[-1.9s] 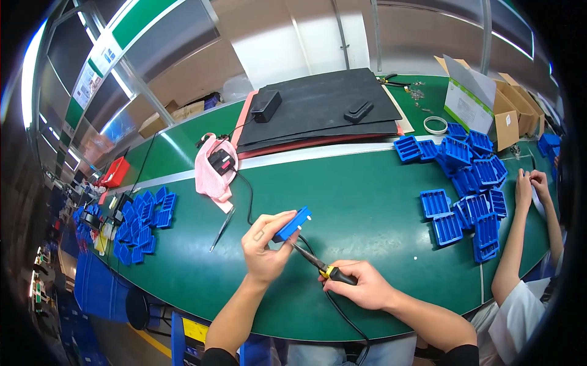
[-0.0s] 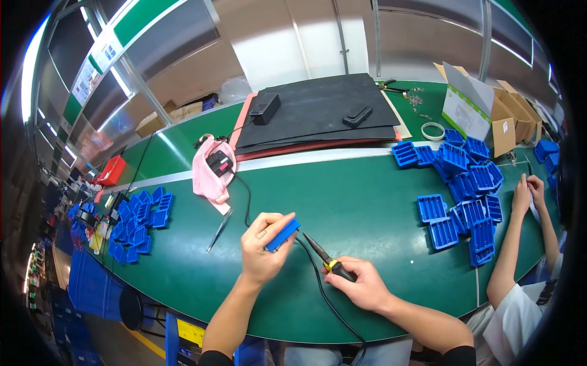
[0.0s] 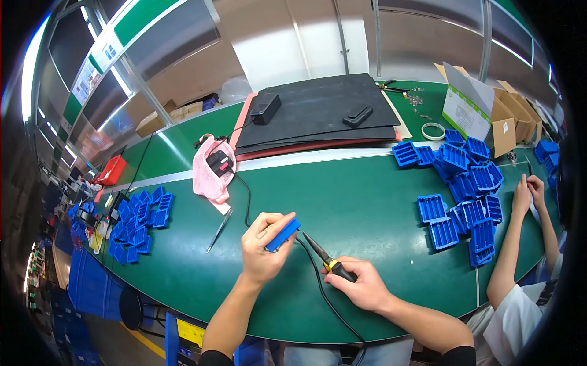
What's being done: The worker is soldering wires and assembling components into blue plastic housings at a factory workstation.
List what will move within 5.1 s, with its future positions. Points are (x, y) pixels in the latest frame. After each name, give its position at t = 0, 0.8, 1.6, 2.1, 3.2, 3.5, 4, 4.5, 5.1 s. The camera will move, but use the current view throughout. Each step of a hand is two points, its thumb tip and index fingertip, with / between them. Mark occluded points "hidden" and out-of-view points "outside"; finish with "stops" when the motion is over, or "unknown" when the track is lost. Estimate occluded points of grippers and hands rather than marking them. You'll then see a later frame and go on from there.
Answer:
blue plastic battery housing: (283, 235) (287, 237) (271, 238) (282, 245) (288, 234) (289, 229) (287, 241) (290, 244) (293, 244)
left hand: (294, 235)/(294, 217) (294, 236)/(299, 217) (280, 234)/(280, 219) (288, 241)/(292, 226) (285, 245)/(295, 230) (289, 246)/(302, 234) (294, 241)/(295, 221) (298, 243)/(299, 225) (297, 245)/(301, 226)
right hand: (329, 278)/(327, 278) (330, 279)/(332, 283) (331, 285)/(330, 281) (329, 284)/(326, 281) (330, 286)/(332, 292) (338, 286)/(344, 294) (329, 290)/(327, 283) (331, 289)/(331, 290) (332, 290)/(334, 293)

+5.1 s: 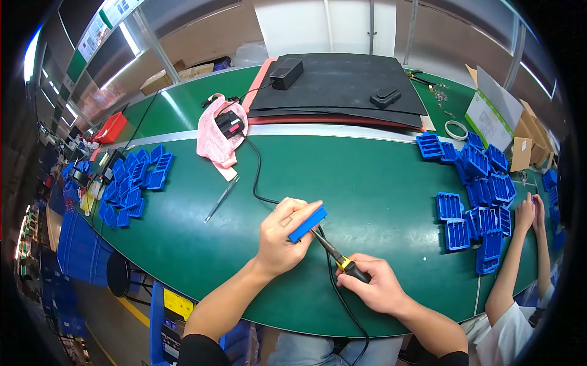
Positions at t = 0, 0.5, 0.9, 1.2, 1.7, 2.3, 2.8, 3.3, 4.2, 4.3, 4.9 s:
yellow and black needle-nose pliers: (345, 263) (346, 265) (344, 264) (340, 268) (340, 269) (337, 269) (336, 272) (370, 241) (389, 230) stops
blue plastic battery housing: (307, 223) (311, 215) (307, 218) (304, 218) (309, 222) (309, 219) (309, 216) (298, 210) (336, 247) (340, 245) (343, 244)
right hand: (343, 278)/(343, 281) (343, 280)/(345, 286) (341, 280)/(338, 278) (337, 284)/(334, 277) (337, 286)/(336, 280) (334, 287)/(336, 288) (334, 286)/(338, 292) (366, 260)/(371, 252) (348, 258)/(353, 245) stops

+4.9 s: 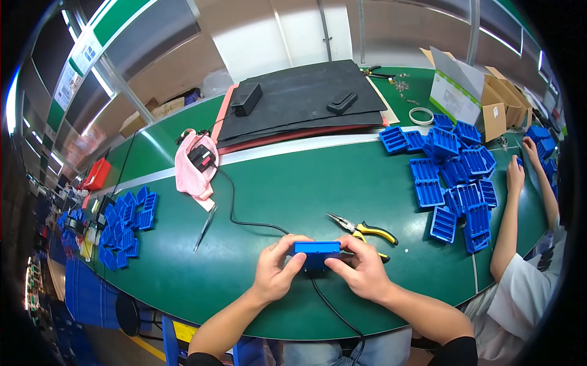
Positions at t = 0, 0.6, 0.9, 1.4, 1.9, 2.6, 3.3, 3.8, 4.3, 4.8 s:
blue plastic battery housing: (317, 252) (315, 254) (315, 253) (310, 255) (308, 260) (319, 253) (324, 257) (325, 265) (321, 259) (318, 256)
left hand: (305, 255)/(309, 242) (304, 259)/(307, 247) (303, 258)/(308, 247) (311, 263)/(310, 247) (310, 266)/(306, 256) (320, 266)/(316, 247) (326, 271)/(322, 255) (325, 273)/(328, 258) (318, 271)/(318, 254) (306, 259)/(312, 247)
right hand: (328, 263)/(330, 252) (326, 267)/(327, 253) (325, 267)/(328, 253) (323, 272)/(323, 259) (319, 275)/(321, 263) (333, 258)/(332, 247) (339, 250)/(333, 250) (343, 259)/(331, 255) (331, 267)/(328, 254) (323, 268)/(327, 254)

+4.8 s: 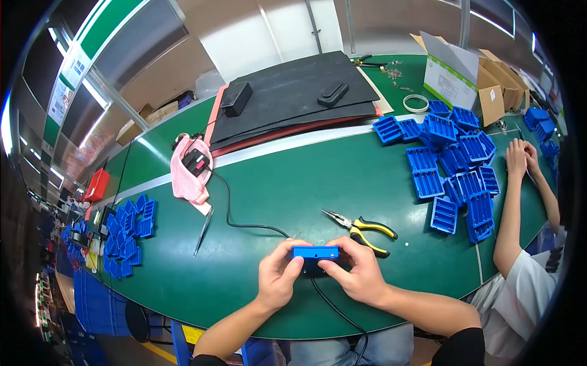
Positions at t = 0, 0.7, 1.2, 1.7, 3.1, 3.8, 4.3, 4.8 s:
blue plastic battery housing: (316, 254) (314, 259) (307, 271) (313, 262) (320, 253) (316, 260) (323, 258) (324, 261)
left hand: (303, 258)/(309, 245) (299, 263)/(307, 251) (293, 276)/(303, 264) (316, 270)/(311, 255) (317, 271)/(308, 246) (313, 265)/(315, 250) (310, 265)/(310, 252) (299, 257)/(299, 237)
right hand: (322, 266)/(326, 251) (321, 270)/(325, 257) (317, 279)/(320, 266) (320, 273)/(323, 258) (326, 265)/(328, 250) (327, 264)/(321, 246) (326, 274)/(322, 260) (328, 254)/(328, 253)

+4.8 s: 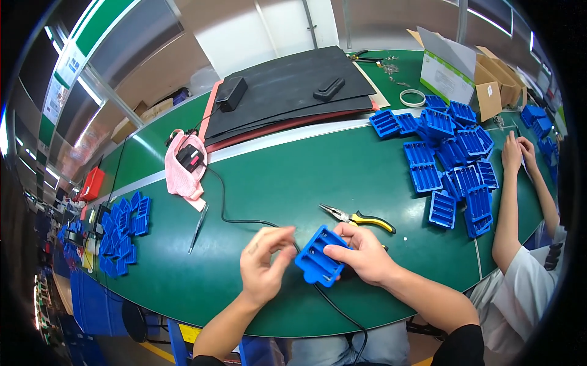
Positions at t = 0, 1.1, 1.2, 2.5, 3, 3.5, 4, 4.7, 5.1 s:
blue plastic battery housing: (322, 256) outside outside (337, 347) (336, 348) (336, 348) (337, 348) (338, 350) (337, 353)
left hand: (297, 252)/(297, 231) outside/(269, 359) outside/(280, 363) (327, 351)/(323, 332) (324, 357)/(327, 334) (322, 353)/(336, 340) stops
right hand: (326, 248)/(326, 248) (384, 339)/(384, 336) (373, 348)/(373, 345) (332, 359)/(331, 334) (334, 361)/(329, 340) (341, 346)/(329, 344) (342, 347)/(332, 345) (341, 349)/(336, 341) (341, 354)/(333, 350)

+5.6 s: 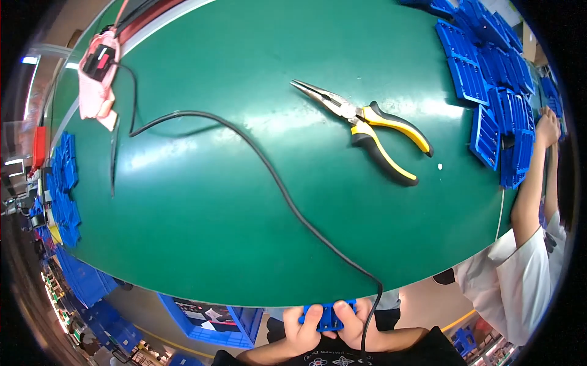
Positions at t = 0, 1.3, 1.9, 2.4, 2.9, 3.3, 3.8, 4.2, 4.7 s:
yellow and black needle-nose pliers: (363, 122) (363, 122) (308, 108) (257, 100) (286, 82) (265, 94) (283, 101) (297, 107) (315, 115)
blue plastic battery housing: (485, 137) (485, 137) (485, 137) (470, 141) (421, 77) (175, 128) (179, 125) (181, 123) (185, 121)
left hand: (315, 305)/(327, 298) (68, 197)/(71, 198) (420, 125)/(419, 117) (439, 152)/(464, 131) (340, 109)/(372, 63) (202, 129)/(165, 105) unknown
right hand: (334, 306)/(323, 306) (392, 239)/(411, 215) (301, 110)/(303, 81) (277, 120)/(284, 98) (301, 112)/(310, 101) (287, 123)/(294, 102) (272, 148)/(266, 105) (276, 149)/(265, 125) (315, 136)/(314, 133)

